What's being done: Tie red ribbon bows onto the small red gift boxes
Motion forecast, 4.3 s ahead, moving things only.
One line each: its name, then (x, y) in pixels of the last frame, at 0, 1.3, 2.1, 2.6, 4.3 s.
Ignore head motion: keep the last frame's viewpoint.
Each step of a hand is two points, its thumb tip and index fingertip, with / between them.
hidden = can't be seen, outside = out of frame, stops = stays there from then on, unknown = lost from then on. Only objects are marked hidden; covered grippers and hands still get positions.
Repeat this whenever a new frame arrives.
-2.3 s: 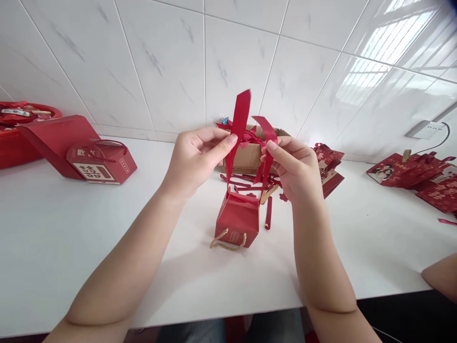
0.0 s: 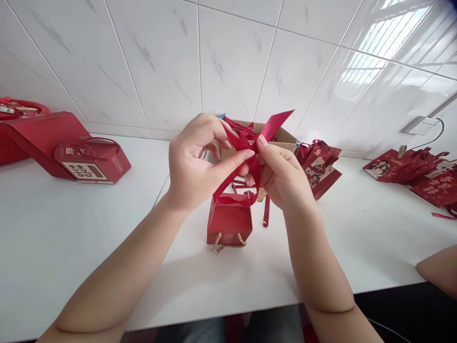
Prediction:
small red gift box with gold rope handle: (230, 220) (228, 220) (227, 220) (227, 220) (236, 210)
red satin ribbon: (250, 145) (244, 154) (239, 159) (235, 174) (236, 193)
left hand: (252, 153)/(241, 150) (247, 142)/(245, 156) (228, 129)/(226, 147) (199, 137)/(193, 149) (211, 170)/(199, 173)
right hand: (259, 136)/(237, 157) (255, 155)/(241, 172) (257, 161)/(241, 178) (262, 181)/(265, 200) (268, 187)/(271, 189)

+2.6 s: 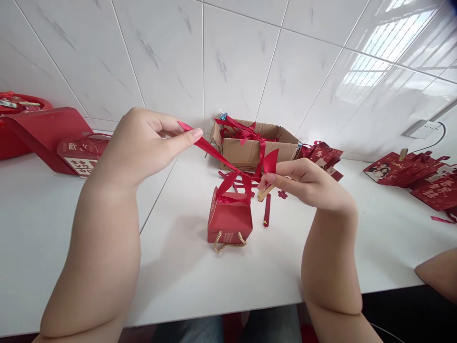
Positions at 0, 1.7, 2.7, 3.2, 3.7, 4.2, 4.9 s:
small red gift box with gold rope handle: (230, 218) (237, 209) (234, 203) stops
red satin ribbon: (239, 172) (237, 192) (233, 187) (235, 187) (236, 188) stops
left hand: (204, 135)/(197, 147) (213, 168)/(201, 171) (227, 193)/(224, 185) (229, 196)/(222, 193) (227, 199)/(218, 195) (222, 193)/(213, 192) (217, 195)/(210, 190)
right hand: (266, 180)/(268, 199) (270, 187)/(273, 189) (242, 196)/(240, 187) (242, 184)/(246, 186) (242, 188)/(247, 189) (244, 189)/(243, 189) (246, 196)/(263, 200)

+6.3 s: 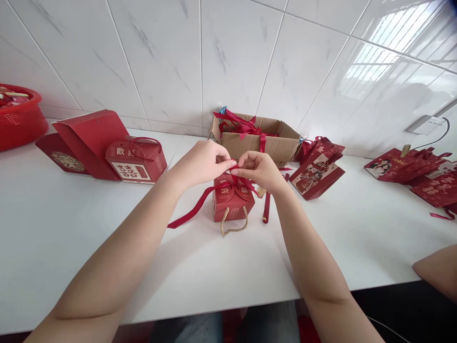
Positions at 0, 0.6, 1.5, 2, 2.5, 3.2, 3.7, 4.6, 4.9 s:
small red gift box with gold rope handle: (233, 201) (233, 202) (239, 212) (236, 212) (236, 211) stops
red satin ribbon: (233, 177) (237, 177) (239, 183) (241, 181) (242, 179) (244, 184) (243, 184) (250, 190) (249, 190)
left hand: (236, 164)/(228, 173) (238, 167)/(232, 170) (226, 186)/(228, 185) (247, 169)/(240, 166) (244, 182)/(238, 188) (246, 178)/(241, 178) (243, 187)/(249, 179) (239, 187)/(239, 191) (236, 189)/(237, 191)
right hand: (231, 174)/(238, 168) (242, 179)/(241, 181) (243, 188)/(241, 186) (239, 186)/(239, 192) (241, 186)/(246, 178) (246, 182)/(244, 185) (247, 179)/(248, 181) (263, 175)/(260, 173) (257, 190)/(247, 170)

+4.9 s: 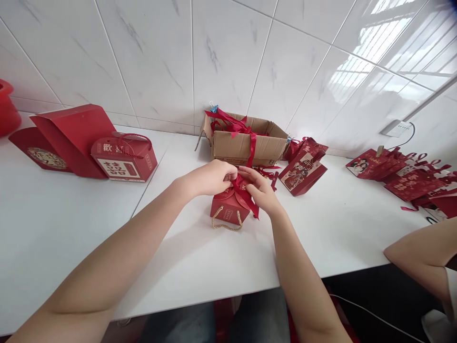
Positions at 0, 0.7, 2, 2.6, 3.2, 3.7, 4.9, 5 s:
red satin ribbon: (241, 187) (242, 189) (232, 196) (233, 198) (231, 195) (231, 192) (242, 194) (241, 192)
left hand: (228, 186)/(229, 188) (227, 187)/(228, 189) (223, 187)/(227, 190) (225, 186)/(227, 188) (224, 187)/(226, 191) (226, 185)/(230, 184) (232, 198)/(226, 197) (232, 197)/(226, 196)
right hand: (248, 188)/(239, 168) (262, 180)/(268, 199) (251, 191)/(229, 192) (252, 196)/(233, 206) (257, 195)/(236, 193) (253, 195)/(238, 190) (248, 192)/(240, 180) (247, 192)/(240, 179)

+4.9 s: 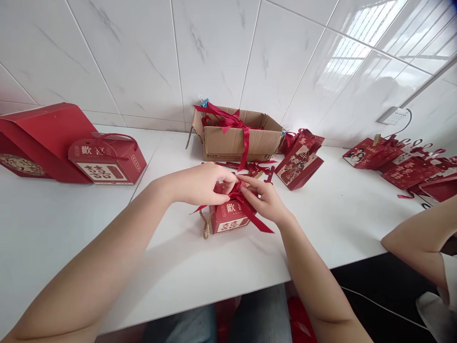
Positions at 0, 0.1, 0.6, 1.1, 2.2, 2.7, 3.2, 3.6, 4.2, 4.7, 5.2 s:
left hand: (226, 199)/(219, 198) (226, 198)/(219, 198) (230, 204)/(223, 204) (228, 197)/(218, 198) (235, 195)/(224, 204) (248, 176)/(241, 185) (238, 177)/(234, 182) (237, 176)/(231, 181) (235, 173)/(231, 179) (235, 173)/(230, 179) (232, 169)/(231, 176)
right hand: (243, 190)/(235, 178) (242, 190)/(234, 177) (245, 190)/(232, 191) (242, 191)/(234, 192) (245, 190)/(237, 191) (244, 191)/(237, 186) (247, 195)/(241, 189) (247, 198)/(238, 195) (250, 201)/(233, 198) (251, 199)/(237, 194) (250, 204)/(230, 199)

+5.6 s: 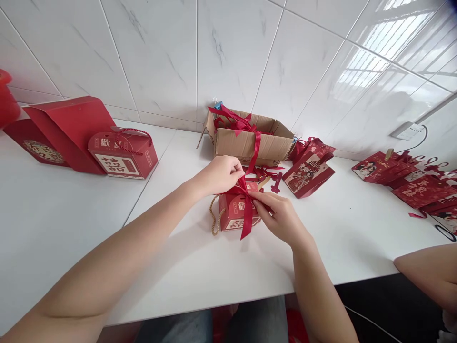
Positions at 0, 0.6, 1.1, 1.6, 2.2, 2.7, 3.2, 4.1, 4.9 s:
small red gift box with gold rope handle: (239, 209) (239, 209) (239, 208) (239, 209) (240, 209) (239, 208) (241, 207) (236, 213) (232, 215)
red satin ribbon: (244, 192) (243, 193) (243, 194) (244, 194) (243, 193) (244, 194) (243, 193) (240, 199) (238, 202)
left hand: (244, 172)/(241, 179) (242, 174)/(241, 180) (242, 174)/(240, 181) (241, 175)/(240, 180) (243, 169)/(238, 172) (226, 192)/(214, 191) (222, 203)/(208, 202) (218, 226)/(212, 236) (239, 190)/(225, 190)
right hand: (258, 203)/(245, 196) (262, 208)/(243, 197) (261, 209)/(245, 197) (259, 212)/(242, 198) (262, 197)/(254, 187) (253, 209)/(249, 190) (283, 190)/(270, 181) (253, 201)/(239, 197) (254, 206)/(238, 202)

